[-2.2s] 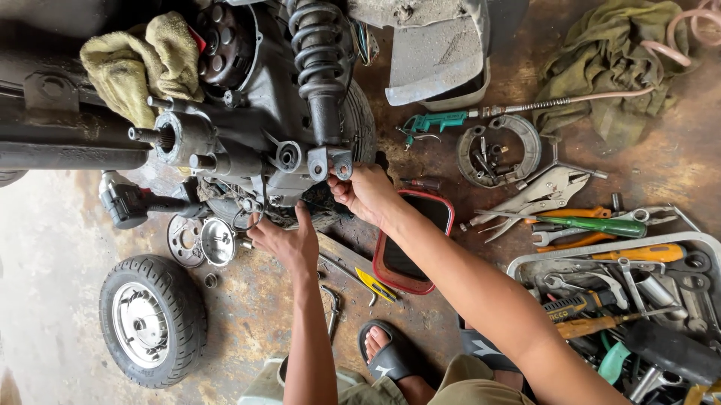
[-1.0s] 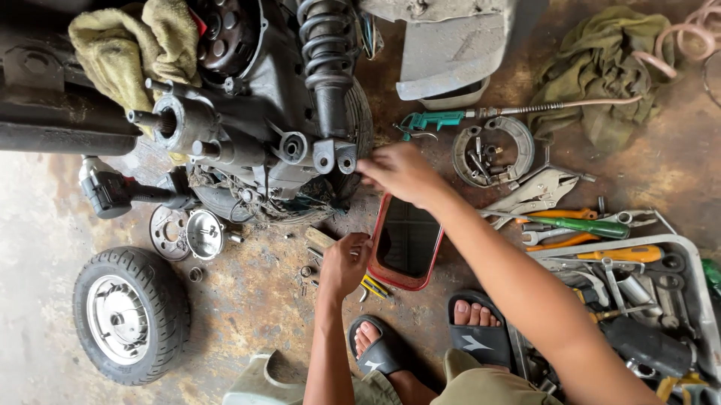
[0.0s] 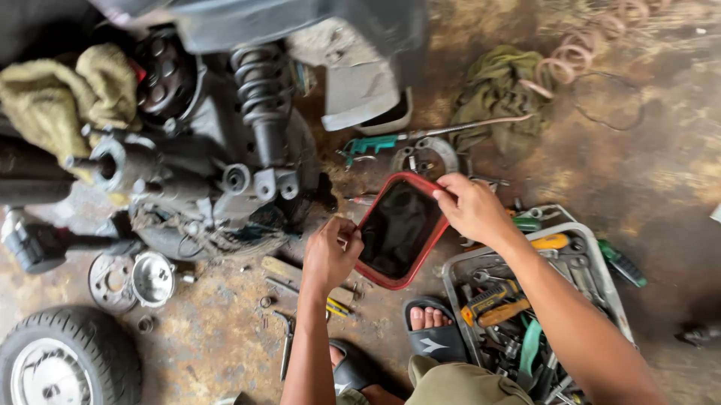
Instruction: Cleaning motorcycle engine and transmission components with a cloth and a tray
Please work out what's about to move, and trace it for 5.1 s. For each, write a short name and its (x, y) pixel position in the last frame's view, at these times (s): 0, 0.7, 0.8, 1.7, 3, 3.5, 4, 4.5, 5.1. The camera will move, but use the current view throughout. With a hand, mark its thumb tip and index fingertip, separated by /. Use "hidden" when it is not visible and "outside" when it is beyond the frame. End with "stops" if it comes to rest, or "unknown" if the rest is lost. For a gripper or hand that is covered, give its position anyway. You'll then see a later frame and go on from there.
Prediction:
red rectangular oil tray: (400, 230) (638, 149) (641, 150) (575, 165) stops
dirty dark teal rag: (214, 234) (214, 234) (214, 234) (214, 234) (225, 224) (213, 227) (207, 226) (212, 225) (222, 259)
small screwdriver with red and clear handle: (363, 199) (363, 199) (363, 199) hidden (347, 220) (357, 226) stops
left hand: (359, 236)/(352, 232) (526, 172)/(529, 160) (521, 184)/(523, 173) (331, 214)/(339, 216) (239, 231)/(231, 234) (226, 252)/(233, 242) (199, 239)/(224, 241) (209, 231)/(229, 243) (200, 280)/(218, 273)
right hand: (439, 198)/(440, 187) (719, 164)/(718, 157) (718, 167)/(713, 163) (371, 206)/(366, 193) (334, 222)/(330, 213) (248, 258)/(234, 244) (247, 263)/(232, 255) (259, 265)/(234, 255) (246, 244)/(243, 231)

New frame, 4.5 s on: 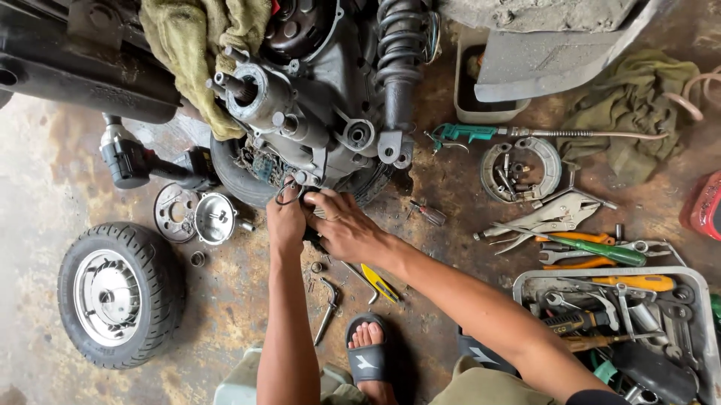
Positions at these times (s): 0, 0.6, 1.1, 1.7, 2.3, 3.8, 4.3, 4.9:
dirty dark teal rag: (282, 178) (288, 214) (333, 230) (346, 185) (353, 186) (332, 198) (335, 212) (330, 206)
left hand: (285, 183)/(301, 200) (275, 230)/(290, 227) (321, 222)/(319, 218) (328, 193)/(338, 187) (336, 197)/(349, 199) (343, 193)/(347, 194) (324, 198)/(342, 196) (339, 199)/(339, 197)
right hand: (326, 230)/(306, 213) (326, 206)/(322, 191) (363, 201)/(356, 200) (380, 176)/(378, 153) (377, 191)/(392, 163) (358, 217)/(354, 192) (368, 215)/(374, 216) (387, 227)/(373, 216)

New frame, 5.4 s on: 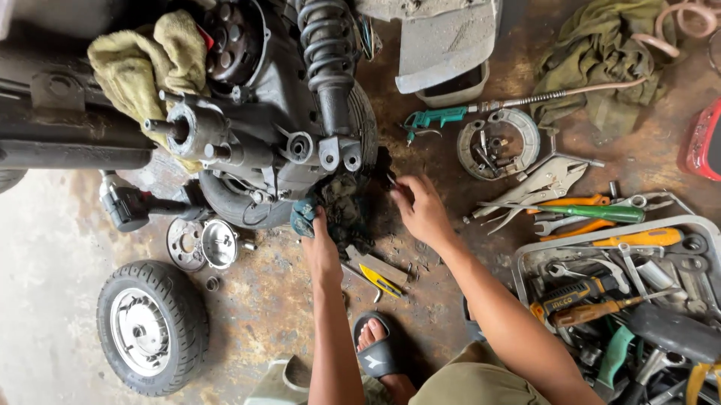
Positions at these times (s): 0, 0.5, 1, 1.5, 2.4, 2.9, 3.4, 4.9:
small screwdriver with red and clear handle: (400, 188) (366, 173) (363, 168) (364, 169) (366, 170) (364, 168) (364, 169) (377, 186)
left hand: (320, 196)/(312, 207) (317, 187)/(333, 204) (316, 195)/(330, 190) (312, 199)/(328, 190) (310, 203)/(326, 192) (311, 199)/(330, 190) (311, 202)/(332, 193) (318, 201)/(332, 203)
right hand: (390, 193)/(393, 184) (358, 181)/(361, 164) (356, 173)/(352, 159) (352, 164)/(350, 161) (354, 171)/(351, 164) (357, 167)/(352, 160) (354, 171)/(352, 161) (379, 184)/(394, 188)

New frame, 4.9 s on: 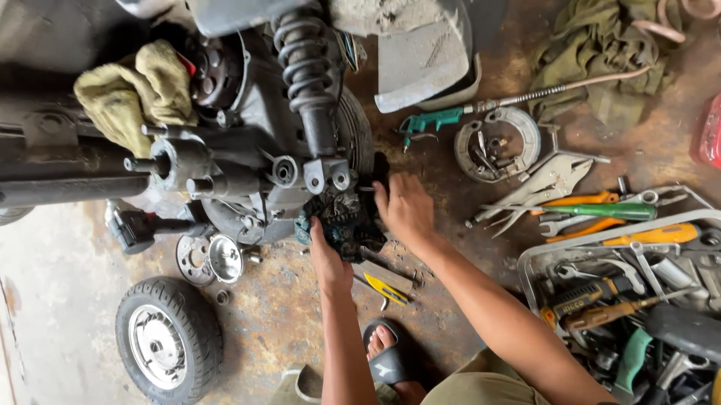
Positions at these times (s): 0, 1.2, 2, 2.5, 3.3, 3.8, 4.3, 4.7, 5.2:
dirty dark teal rag: (336, 223) (336, 205) (325, 217) (323, 219) (324, 222) (344, 212) (347, 206) (330, 206) (310, 217)
small screwdriver with red and clear handle: (372, 189) (407, 197) stops
left hand: (312, 209)/(328, 208) (311, 198)/(333, 190) (304, 208)/(315, 215) (300, 214)/(306, 217) (324, 223)/(296, 209) (332, 207)/(293, 189) (346, 201)/(305, 182) (300, 203)/(305, 198) (289, 214)/(292, 208)
right hand: (374, 186)/(390, 188) (353, 176)/(356, 164) (339, 209)/(336, 200) (336, 204)/(338, 168) (333, 220)/(333, 196) (361, 217)/(356, 198) (363, 213)/(359, 192) (323, 191)/(337, 169) (299, 200)/(306, 200)

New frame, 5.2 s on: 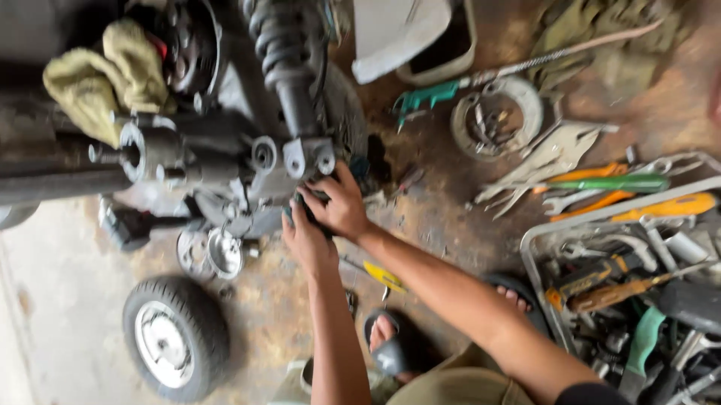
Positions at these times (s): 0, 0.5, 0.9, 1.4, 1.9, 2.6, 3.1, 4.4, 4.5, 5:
dirty dark teal rag: (312, 205) (326, 208) (324, 224) (325, 209) (316, 218) (320, 221) (352, 214) (314, 206) (306, 207) (314, 206)
left hand: (290, 203)/(294, 197) (302, 210)/(307, 207) (301, 214)/(315, 218) (338, 204)/(322, 204) (284, 210)/(312, 201) (289, 215)/(312, 206) (269, 213)/(283, 180) (282, 212)/(297, 199) (278, 219)/(290, 206) (279, 216)/(298, 201)
right hand: (299, 187)/(306, 187) (326, 210)/(323, 202) (333, 237)/(327, 204) (352, 262)/(351, 248) (344, 221)/(339, 210) (326, 207)/(329, 190) (362, 212)/(356, 208) (328, 166)/(308, 170) (325, 160)/(308, 164) (348, 164)/(333, 167)

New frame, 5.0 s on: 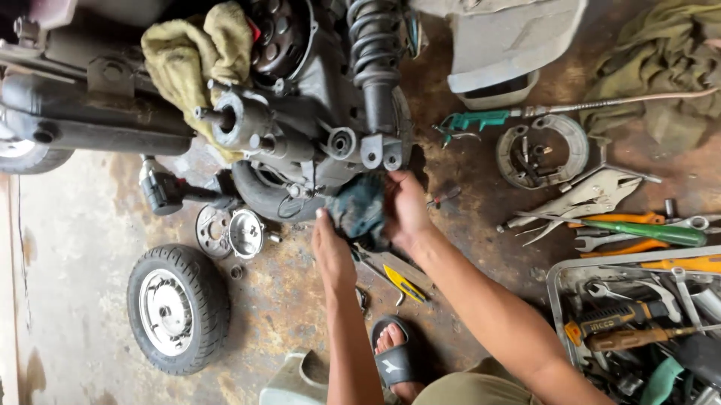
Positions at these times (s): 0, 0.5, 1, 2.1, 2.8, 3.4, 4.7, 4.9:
dirty dark teal rag: (359, 208) (365, 205) (375, 210) (364, 269) (352, 271) stops
small screwdriver with red and clear handle: (445, 197) (445, 197) (445, 197) (441, 189) (407, 174) (400, 168) (413, 180) hidden
left hand: (321, 210)/(340, 200) (336, 208)/(344, 196) (346, 207)/(360, 197) (362, 218)/(356, 227) (390, 182)/(390, 169) (385, 165)/(382, 163) (386, 193)/(383, 191) (377, 226)/(344, 218)
right hand: (392, 173)/(377, 173) (370, 172)/(369, 177) (383, 175)/(378, 175) (454, 195)/(445, 183) (401, 176)/(400, 161) (389, 177)/(393, 160) (427, 185)/(430, 173) (452, 194)/(448, 179)

